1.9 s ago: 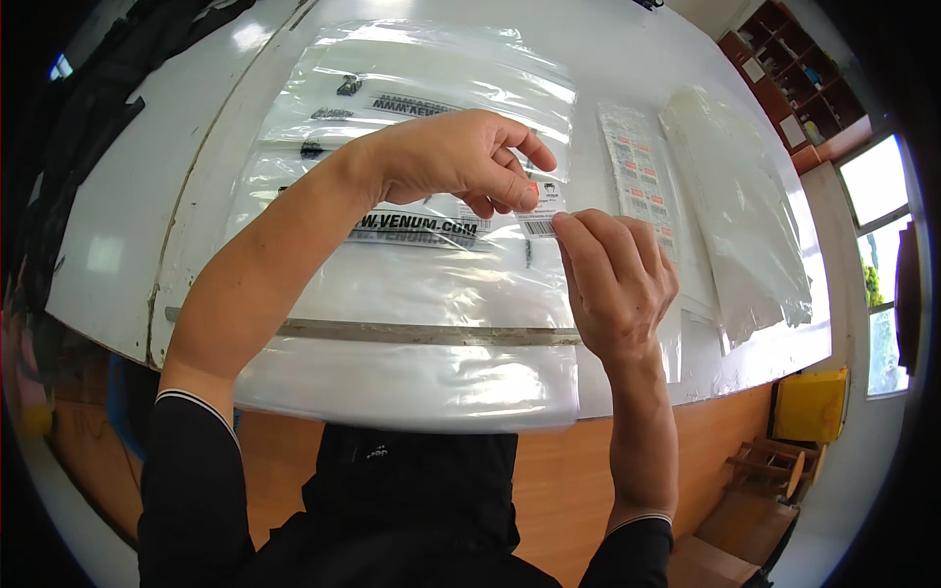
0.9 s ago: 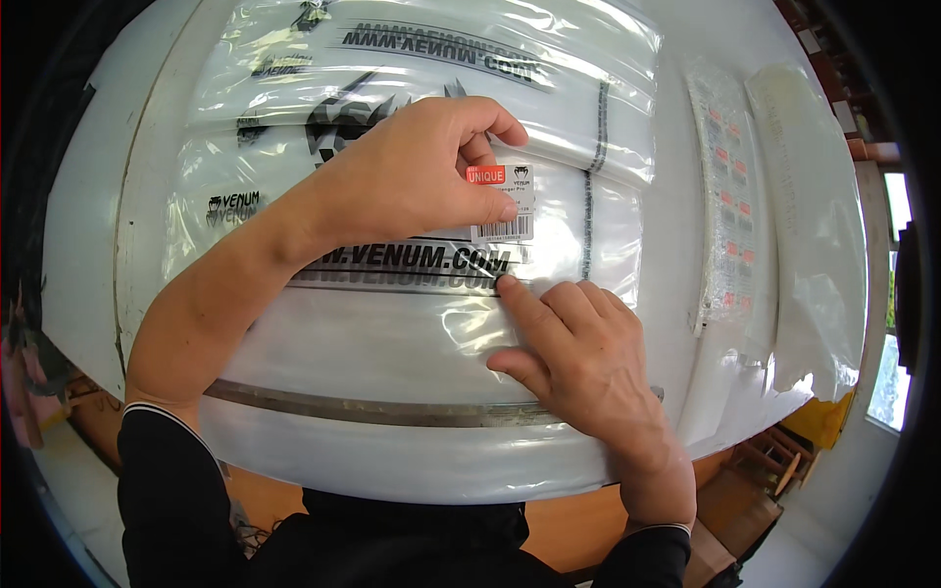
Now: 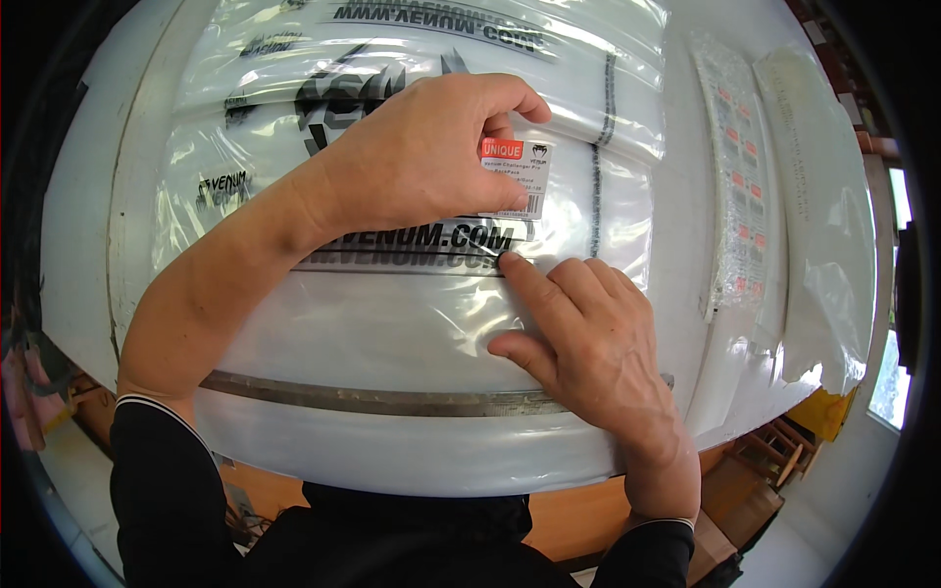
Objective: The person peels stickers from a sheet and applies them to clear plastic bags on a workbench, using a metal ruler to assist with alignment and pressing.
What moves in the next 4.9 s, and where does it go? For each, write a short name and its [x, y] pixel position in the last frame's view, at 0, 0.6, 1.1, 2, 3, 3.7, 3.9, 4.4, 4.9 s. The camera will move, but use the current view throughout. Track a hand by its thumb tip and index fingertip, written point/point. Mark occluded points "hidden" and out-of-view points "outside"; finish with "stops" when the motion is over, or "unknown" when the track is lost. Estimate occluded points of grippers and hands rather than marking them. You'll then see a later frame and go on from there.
white and red barcode sticker: [515, 178] [515, 178] [515, 180] [525, 195] [508, 181] stops
clear Venum plastic bag: hidden hidden hidden hidden [425, 25] [433, 54] [428, 56] [437, 23] [407, 161]
left hand: [512, 194]/[533, 120] [512, 198]/[536, 122] [511, 200]/[536, 123] [479, 230]/[528, 178] outside outside outside unknown
right hand: [501, 342]/[512, 260] [501, 342]/[515, 260] [500, 343]/[515, 262] [497, 328]/[514, 264] [493, 305]/[510, 264] [499, 319]/[511, 273] [498, 316]/[508, 269] [497, 306]/[508, 266] [697, 209]/[812, 199]

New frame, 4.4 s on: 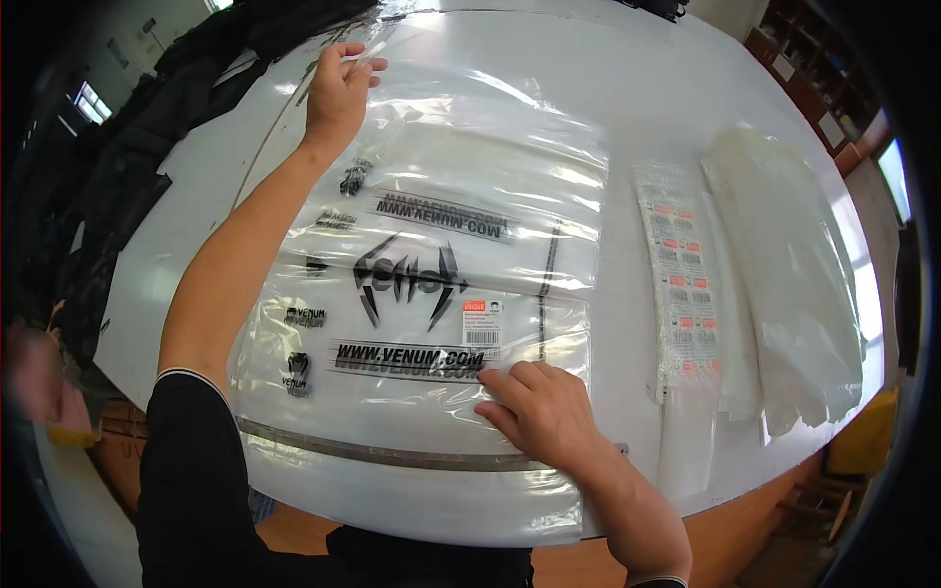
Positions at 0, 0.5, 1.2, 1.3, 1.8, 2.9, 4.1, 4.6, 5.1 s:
long metal ruler: [412, 459] [412, 459] [412, 459] [412, 459] [412, 459] [383, 469] [412, 424] [458, 430] [390, 432]
clear Venum plastic bag: [448, 203] [422, 316] [416, 384] [417, 388] [406, 399] [417, 365] stops
left hand: [366, 65]/[361, 52] [242, 372]/[230, 328] [277, 494]/[269, 488] [278, 497]/[272, 493] [297, 517]/[292, 489] [345, 486]/[339, 450] [299, 419]/[297, 407] [439, 464]/[450, 458] [676, 404]/[684, 384]
right hand: [485, 404]/[489, 375] [612, 317]/[695, 276] [553, 527]/[556, 525] [549, 541]/[550, 538] [597, 498]/[603, 475] [610, 519]/[637, 519] [596, 405]/[611, 415] [686, 403]/[721, 379] [691, 412]/[722, 387]

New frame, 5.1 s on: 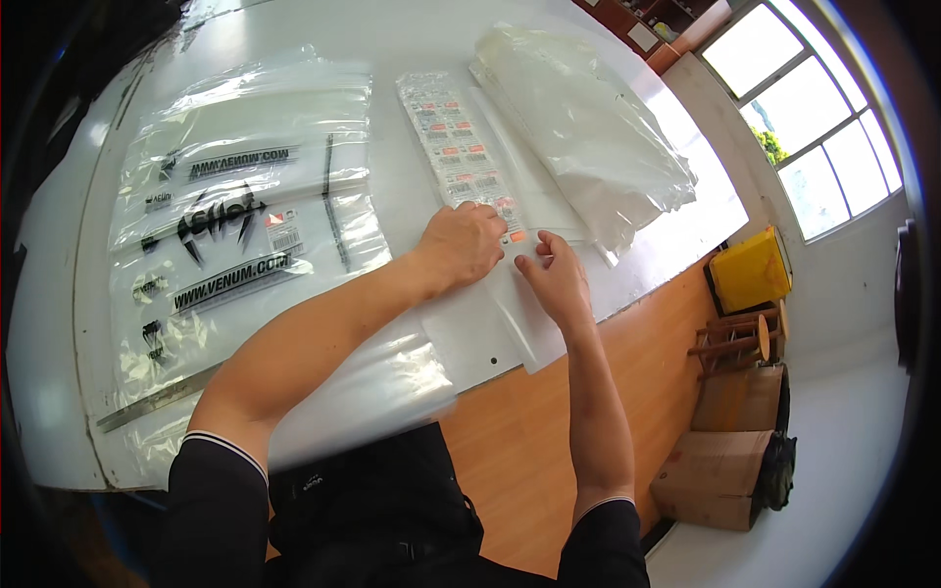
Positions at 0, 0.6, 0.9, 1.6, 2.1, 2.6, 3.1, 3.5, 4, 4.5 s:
white and red barcode sticker: [513, 226] [513, 226] [513, 226] [513, 226] [513, 226] [507, 223] [501, 220] [497, 217] [518, 225] [555, 235]
sticker backing sheet: [519, 276] [503, 287] [504, 284] [502, 292] [501, 297] [494, 295] [502, 293] [521, 287] [520, 296] [517, 280]
left hand: [497, 255]/[498, 237] [508, 257]/[505, 235] [507, 256]/[502, 232] [510, 264]/[505, 235] [510, 263]/[512, 239] [520, 244]/[513, 243] [516, 243]/[511, 248] [506, 227]/[500, 233] [519, 220]/[515, 227] [534, 207]/[521, 225]
right hand: [518, 260]/[543, 233] [528, 245]/[527, 250] [527, 238]/[522, 242] [534, 239]/[531, 239] [532, 244]/[527, 251] [526, 241]/[521, 248] [533, 244]/[530, 253] [547, 255]/[542, 263] [543, 255]/[543, 258] [558, 246]/[544, 240]

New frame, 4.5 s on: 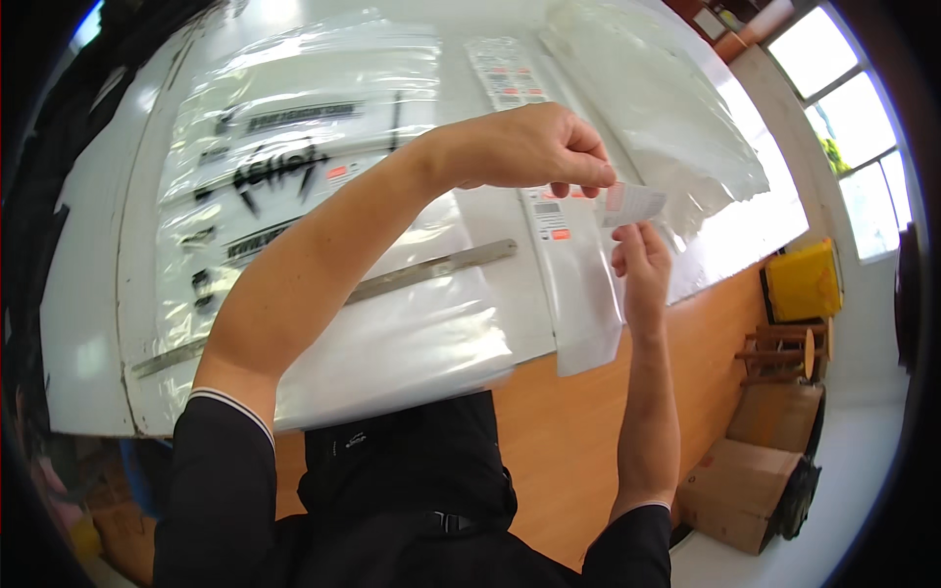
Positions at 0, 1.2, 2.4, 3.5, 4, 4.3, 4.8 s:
white and red barcode sticker: [632, 204] [381, 168] [344, 176] stops
left hand: [609, 176]/[594, 193] [321, 130]/[337, 149] [359, 195]/[379, 154] [362, 195]/[375, 158] stops
right hand: [627, 222]/[612, 214] [423, 175]/[427, 175] [389, 244]/[379, 217] stops

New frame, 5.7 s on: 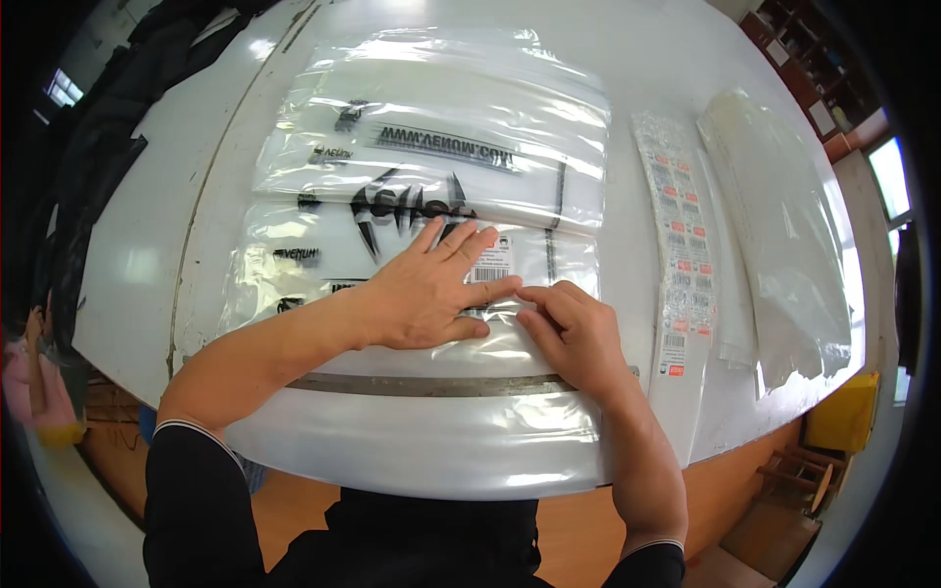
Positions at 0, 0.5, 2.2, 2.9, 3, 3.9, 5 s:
long metal ruler: [412, 387] [412, 387] [412, 387] [412, 387] [412, 387] [380, 405] [359, 412]
clear Venum plastic bag: [441, 144] [441, 144] [408, 316] [398, 357] [399, 358] [420, 322] [420, 322]
left hand: [480, 300]/[508, 256] [405, 80]/[397, 75] [302, 351]/[296, 307] [231, 402]/[243, 407] [233, 405]/[249, 406] [326, 473]/[315, 439] [285, 412]/[288, 383]
right hand: [521, 314]/[523, 295] [523, 305]/[524, 291] [491, 382]/[498, 304] [555, 446]/[533, 442] [568, 466]/[549, 462] [616, 429]/[621, 385] [585, 409]/[603, 384]

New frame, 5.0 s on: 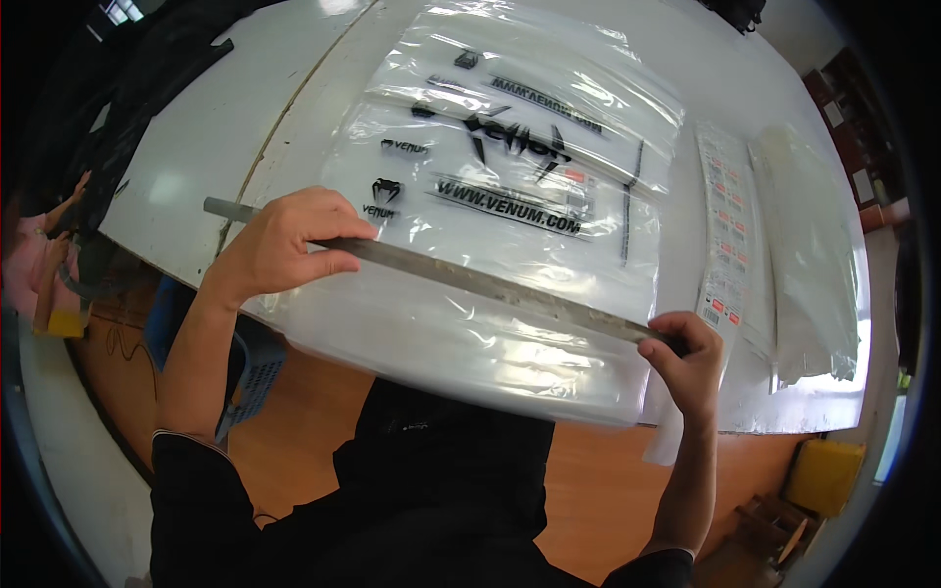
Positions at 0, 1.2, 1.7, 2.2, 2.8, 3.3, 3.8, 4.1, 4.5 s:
white and red barcode sticker: [712, 312] [712, 312] [708, 346] [699, 351] [730, 342] [662, 186] [630, 193] [623, 205] [598, 203]
long metal ruler: [459, 276] [344, 218] stops
sticker backing sheet: [709, 338] [709, 381] [700, 386] [699, 385] [716, 374] [749, 295] [748, 262] stops
left hand: [356, 286]/[372, 254] [669, 367]/[700, 327] [679, 362]/[704, 344] [693, 368]/[697, 353] [721, 342]/[716, 345] [660, 161]/[654, 170] [612, 165]/[605, 164] [593, 191]/[600, 177] [609, 207]/[621, 179]
right hand: [636, 342]/[652, 324] [676, 388]/[719, 372] [723, 371]/[710, 360] [713, 373]/[709, 350] [728, 385]/[732, 357] [765, 277]/[764, 261] [647, 193]/[615, 202] [643, 208]/[636, 197] [614, 220]/[617, 206]

